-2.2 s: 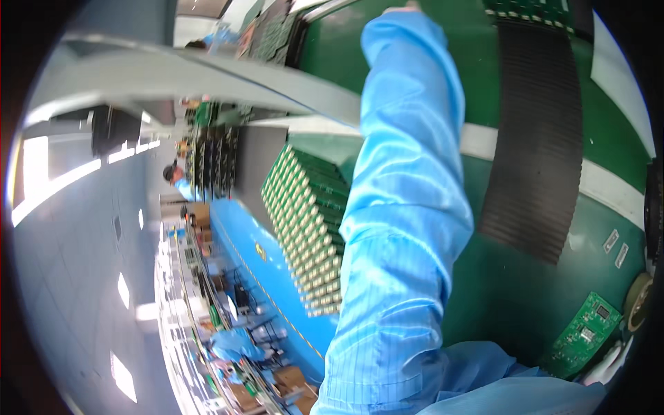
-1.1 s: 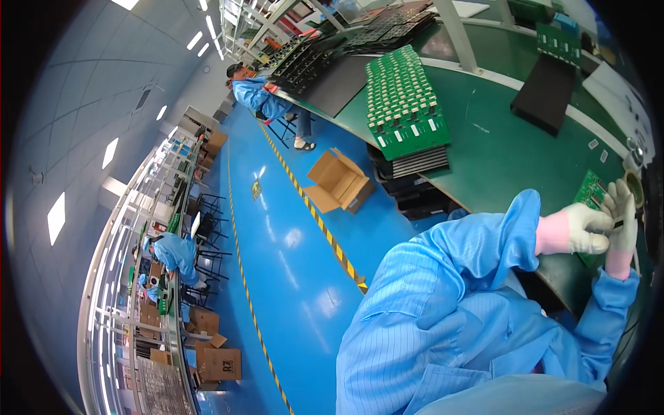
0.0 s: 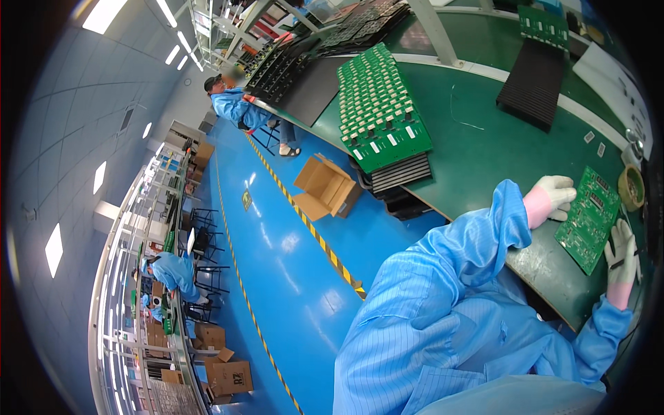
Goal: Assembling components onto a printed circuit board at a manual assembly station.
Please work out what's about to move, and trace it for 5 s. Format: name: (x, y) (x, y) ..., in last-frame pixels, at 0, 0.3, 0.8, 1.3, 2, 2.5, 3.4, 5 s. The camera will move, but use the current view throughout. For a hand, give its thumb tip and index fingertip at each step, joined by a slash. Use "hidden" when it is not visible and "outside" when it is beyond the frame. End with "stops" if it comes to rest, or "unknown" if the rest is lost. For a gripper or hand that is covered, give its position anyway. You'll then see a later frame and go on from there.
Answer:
green printed circuit board: (588, 220) (588, 217) (588, 211) (590, 209) (581, 215) (578, 217) (568, 220) (569, 222)
black metal tweezers: (619, 264) (619, 260) (627, 232) (628, 234) (624, 231) (622, 233) (611, 214) (580, 205)
left hand: (571, 194)/(572, 185) (571, 199)/(575, 189) (566, 196)/(569, 184) (568, 170)/(562, 154) (575, 171)/(578, 182) (577, 179)/(581, 181) (568, 182)/(573, 187) (567, 181)/(570, 190)
right hand: (635, 238)/(621, 222) (631, 235)/(622, 221) (615, 222)/(616, 203) (618, 222)/(619, 203) (612, 223)/(610, 205) (607, 226)/(606, 208) (595, 214)/(595, 195) (599, 225)/(593, 202)

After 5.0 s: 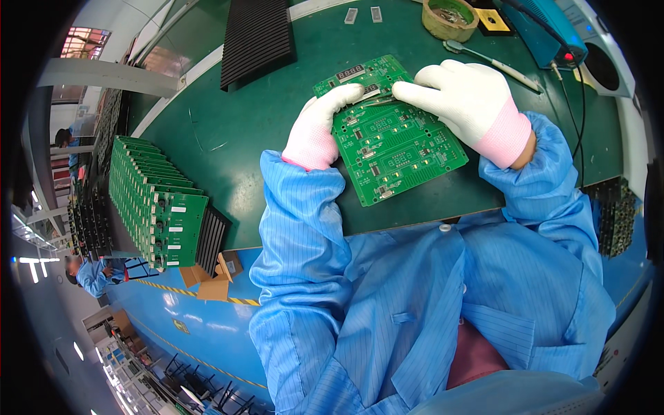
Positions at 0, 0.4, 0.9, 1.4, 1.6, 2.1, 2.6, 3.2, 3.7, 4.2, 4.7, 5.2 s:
right hand: (434, 95)/(403, 83) (429, 94)/(402, 81) (432, 99)/(405, 85) (432, 103)/(405, 86) (435, 107)/(409, 88) (426, 115)/(405, 91) (429, 114)/(413, 92) (428, 115)/(410, 92) (432, 116)/(414, 93) (433, 113)/(416, 92) (430, 99)/(410, 88) (427, 97)/(402, 87)

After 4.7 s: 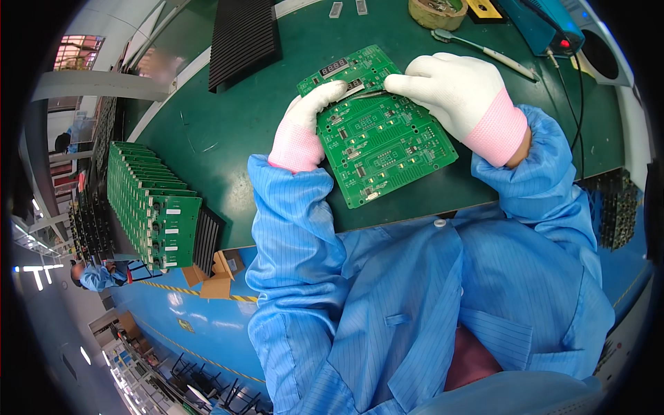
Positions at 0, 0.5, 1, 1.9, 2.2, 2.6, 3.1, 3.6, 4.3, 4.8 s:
black metal tweezers: (378, 93) (374, 92) (372, 94) (375, 73) (363, 86) (362, 88) (374, 66) (386, 44) (380, 96) (378, 92)
left hand: (336, 88)/(350, 86) (337, 88)/(351, 87) (339, 87)/(348, 85) (346, 95)/(360, 84) (339, 97)/(352, 86) (337, 104)/(342, 90) (350, 99)/(361, 92) (346, 99)/(351, 87) (335, 92)/(356, 94) (335, 90)/(355, 93)
right hand: (419, 90)/(397, 79) (416, 88)/(389, 79) (416, 88)/(387, 81) (386, 86)/(371, 70) (376, 90)/(362, 75) (379, 91)/(365, 82) (373, 93)/(364, 73) (365, 91)/(367, 73) (410, 91)/(389, 79) (408, 89)/(391, 84)

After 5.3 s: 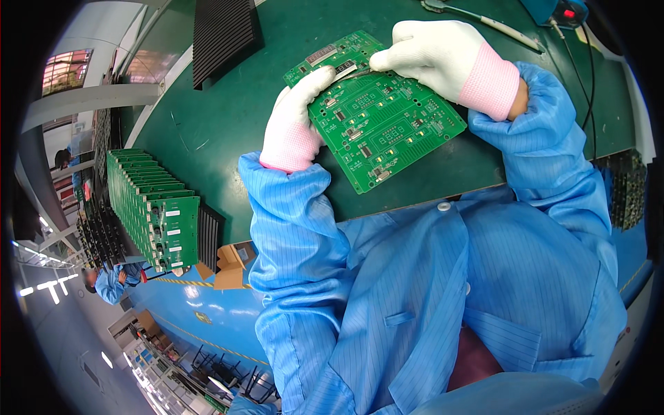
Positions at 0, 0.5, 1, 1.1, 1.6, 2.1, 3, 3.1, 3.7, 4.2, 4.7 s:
black metal tweezers: (367, 72) (370, 71) (369, 45) (355, 51) (344, 45) (336, 45) (339, 45) (341, 45) (343, 43) (366, 63) (360, 82)
left hand: (323, 74)/(346, 74) (320, 75)/(339, 77) (320, 77)/(338, 75) (322, 77)/(338, 74) (318, 77)/(331, 73) (316, 77)/(328, 72) (329, 72)/(341, 70) (330, 70)/(343, 69) (328, 74)/(342, 75) stops
right hand: (394, 68)/(378, 65) (396, 63)/(382, 58) (382, 60)/(361, 45) (368, 65)/(349, 49) (357, 68)/(346, 57) (352, 71)/(341, 61) (353, 75)/(342, 65) (351, 75)/(343, 64) (353, 68)/(347, 59) (390, 72)/(379, 60) (400, 75)/(383, 62)

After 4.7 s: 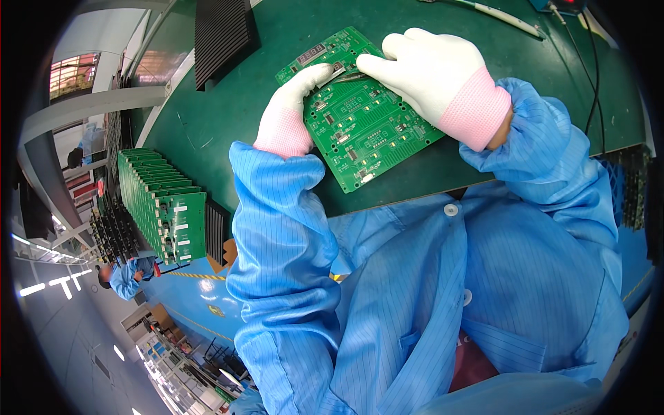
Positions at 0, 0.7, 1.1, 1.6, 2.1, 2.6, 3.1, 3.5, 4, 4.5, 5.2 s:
green printed circuit board: (361, 109) (360, 110) (361, 110) (360, 109) (361, 109) (353, 99) (349, 101) (349, 101) (361, 99) (373, 92) (302, 76)
black metal tweezers: (353, 77) (357, 80) (354, 81) (358, 79) (360, 79) (348, 80) (345, 78) (347, 79) (387, 28) hidden hidden
left hand: (321, 70)/(335, 73) (321, 71)/(334, 76) (325, 71)/(335, 76) (323, 70)/(334, 74) (326, 72)/(336, 75) (321, 68)/(330, 68) (322, 67)/(326, 65) (324, 69)/(328, 69) (332, 72)/(337, 70) (339, 85)/(340, 62) (277, 96)/(278, 71)
right hand: (393, 67)/(375, 55) (402, 80)/(381, 60) (401, 82)/(381, 64) (403, 85)/(386, 64) (403, 82)/(386, 63) (385, 95)/(372, 76) (380, 99)/(373, 81) (384, 105)/(377, 86) (407, 52)/(391, 31) (364, 52)/(356, 16) outside

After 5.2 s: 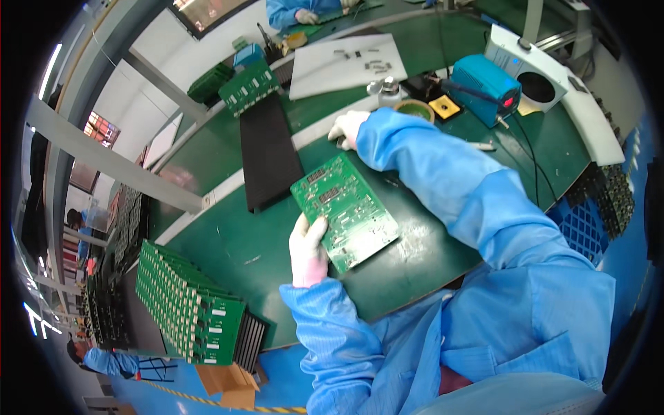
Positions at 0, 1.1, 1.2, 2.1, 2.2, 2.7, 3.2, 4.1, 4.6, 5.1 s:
four-digit LED display module: hidden hidden hidden (348, 196) (348, 195) (343, 198) (337, 211) (336, 213) (341, 215) (357, 214)
right hand: (350, 146)/(334, 141) (362, 201)/(343, 194) (356, 208)/(343, 201) (356, 195)/(346, 186) (357, 190)/(348, 182) (357, 198)/(346, 192) (352, 207)/(341, 203) (350, 208)/(339, 207) (358, 210)/(347, 210) (369, 198)/(361, 169)

